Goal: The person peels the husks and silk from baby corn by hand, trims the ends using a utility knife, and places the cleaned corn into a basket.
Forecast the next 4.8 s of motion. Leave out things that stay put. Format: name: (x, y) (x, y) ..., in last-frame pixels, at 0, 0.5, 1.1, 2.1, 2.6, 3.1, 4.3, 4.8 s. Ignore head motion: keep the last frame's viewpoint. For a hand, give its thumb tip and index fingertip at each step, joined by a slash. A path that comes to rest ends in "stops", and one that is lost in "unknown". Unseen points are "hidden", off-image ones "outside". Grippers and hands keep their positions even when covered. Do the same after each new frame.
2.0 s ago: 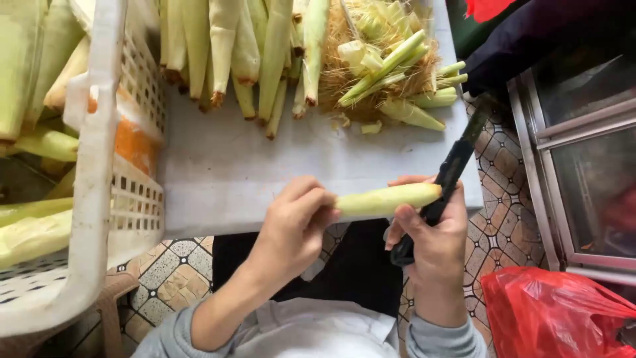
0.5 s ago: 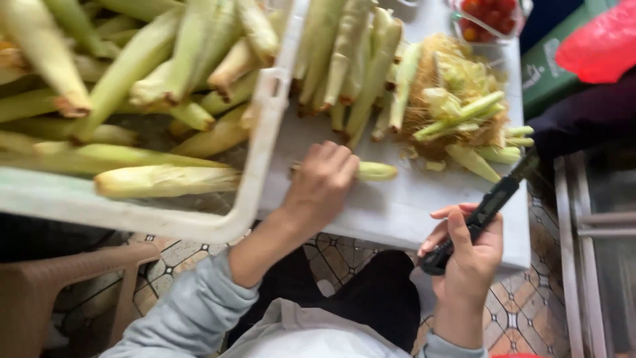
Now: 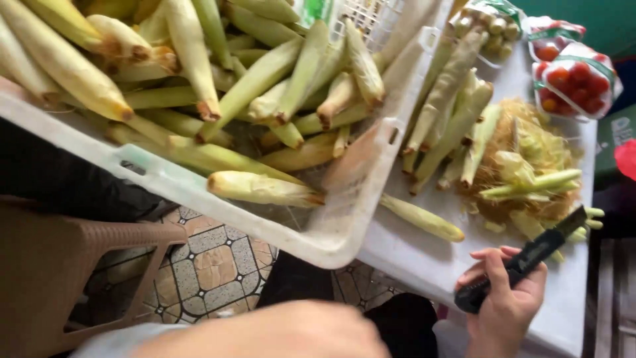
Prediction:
black utility knife: (524, 261) (527, 264) (521, 266) (522, 266) outside outside (604, 294) (505, 298)
short baby corn: hidden hidden hidden hidden outside (596, 345) (491, 242) (495, 247)
left hand: outside (182, 99)/(181, 138) (112, 29)/outside unknown
right hand: (492, 251)/(507, 256) (494, 256)/(506, 262) (486, 256)/(500, 263) (489, 259)/(502, 262) outside (604, 353)/outside (589, 294)/(580, 284) (494, 319)/(518, 289)

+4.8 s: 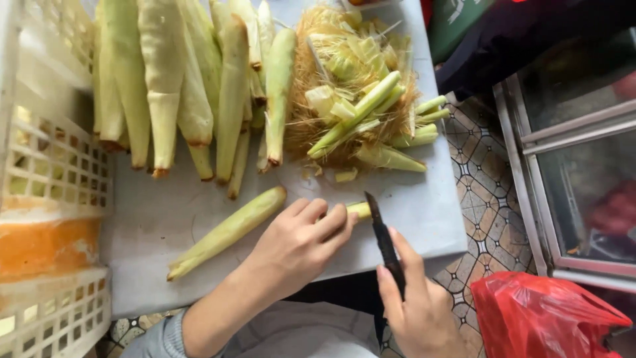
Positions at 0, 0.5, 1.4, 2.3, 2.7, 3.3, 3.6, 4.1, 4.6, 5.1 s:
black utility knife: (386, 247) (374, 254) (374, 250) (370, 243) (370, 244) (371, 246) (370, 244) (371, 248) (368, 246) (366, 245)
left hand: (342, 225)/(351, 216) (343, 231)/(350, 223) (342, 231)/(353, 220) (347, 227)/(351, 218) (347, 226)/(350, 218) (337, 221)/(351, 215) (336, 220)/(345, 217) (329, 226)/(340, 228) (333, 225)/(339, 227) (336, 218)/(342, 211)
right hand: (383, 274)/(394, 230) (369, 281)/(377, 236) (371, 280)/(377, 235) (371, 277)/(374, 228) (374, 282)/(376, 234) (373, 282)/(375, 235) (373, 277)/(374, 230) (373, 289)/(375, 238) (371, 286)/(373, 236) (370, 285)/(372, 236)

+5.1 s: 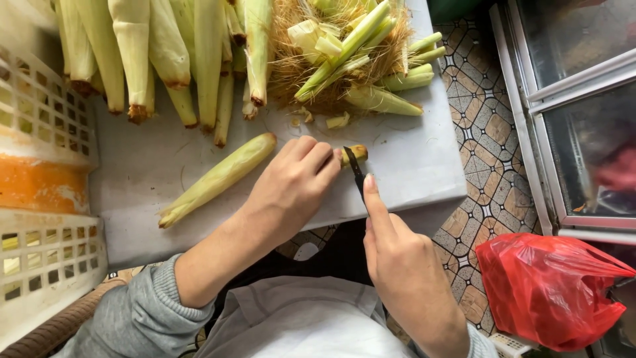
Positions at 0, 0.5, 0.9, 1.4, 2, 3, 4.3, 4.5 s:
left hand: (329, 163)/(335, 155) (330, 164)/(338, 153) (323, 167)/(335, 162) (334, 172)/(341, 169) (329, 174)/(338, 164) (326, 164)/(335, 153) (330, 156)/(330, 157) (336, 155)/(330, 155)

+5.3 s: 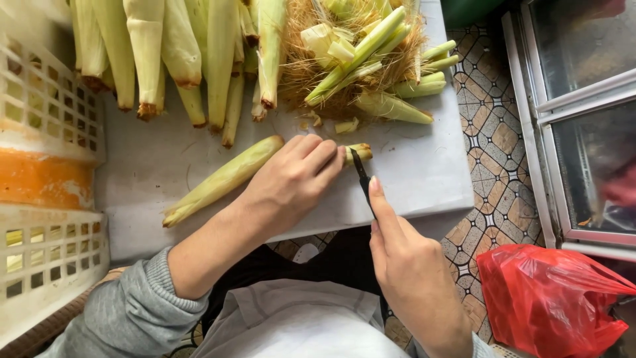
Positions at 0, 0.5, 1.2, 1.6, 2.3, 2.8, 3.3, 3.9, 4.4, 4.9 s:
black utility knife: (369, 196) (366, 193) (413, 221) (387, 208) (386, 208) (387, 211) (385, 221) (376, 229) (376, 239) (419, 161)
short baby corn: (342, 156) (341, 154) (326, 147) (351, 156) (357, 161) (360, 163) (366, 162) (368, 152) (339, 105) (356, 164)
left hand: (329, 162)/(341, 151) (324, 156)/(335, 152) (345, 139)/(352, 123) (341, 131)/(355, 121) (351, 142)/(355, 126) (354, 146)/(355, 135) (359, 149)/(359, 137) (360, 140)/(357, 128) (314, 83)/(312, 71) (349, 151)/(356, 141)
right hand: (372, 231)/(371, 182) (365, 233)/(370, 183) (407, 219)/(402, 202) (383, 226)/(377, 215) (382, 228)/(379, 209) (381, 236)/(381, 215) (381, 244)/(380, 225) (373, 252)/(377, 235) (380, 258)/(380, 257) (357, 178)/(377, 163)

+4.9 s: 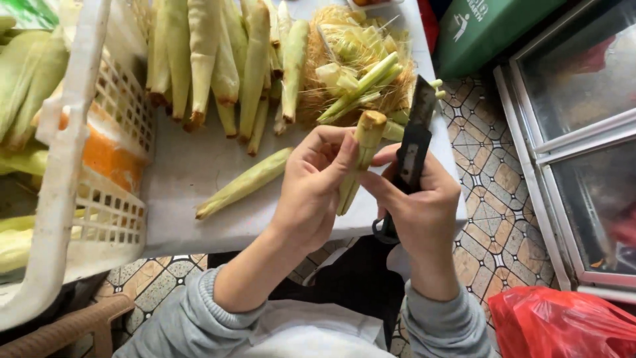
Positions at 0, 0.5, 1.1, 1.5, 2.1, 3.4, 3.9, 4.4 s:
black utility knife: (409, 159) (404, 159) (417, 160) (419, 155) (414, 157) (435, 115) (383, 142) (357, 147)
short baby corn: (359, 159) (364, 171) (375, 167) (378, 161) (371, 164) (356, 68) (351, 26) (377, 16)
green corn husk piece: hidden hidden hidden hidden hidden (391, 129) (373, 69) hidden
left hand: (353, 143)/(358, 140) (365, 164)/(360, 139) (364, 155)/(367, 130) (370, 151)/(367, 122) (382, 131)/(379, 100) (350, 28)/(363, 0) outside outside
right hand: (360, 173)/(376, 162) (374, 165)/(378, 155) (385, 161)/(391, 156) (390, 156)/(395, 155) (390, 156)/(393, 158) (405, 108)/(413, 104) (361, 153)/(368, 139) (349, 56)/(347, 50)

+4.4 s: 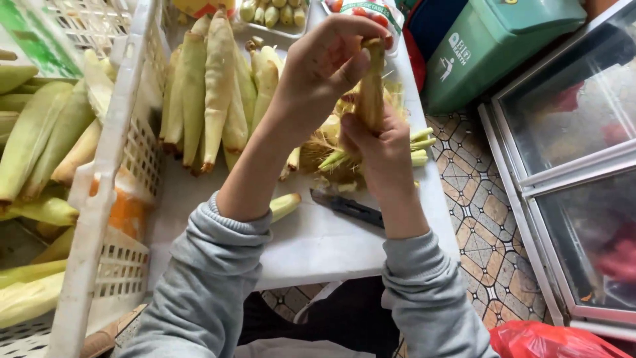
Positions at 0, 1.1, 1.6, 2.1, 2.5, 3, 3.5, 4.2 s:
short baby corn: (372, 86) (371, 96) (372, 98) (338, 58) (349, 65) (405, 109) (412, 110) (417, 113)
left hand: (369, 54)/(378, 32) (375, 91)/(375, 54) (377, 94)/(375, 59) (342, 62)/(336, 27) (352, 64)/(357, 18) (402, 114)/(392, 106) (407, 110)/(392, 106) (406, 114)/(397, 124)
right hand: (345, 114)/(344, 107) (365, 133)/(360, 156) (367, 138)/(366, 169) (360, 170)/(358, 194) (362, 135)/(379, 84) (424, 88)/(410, 84) (437, 95)/(430, 89) (418, 108)/(427, 109)

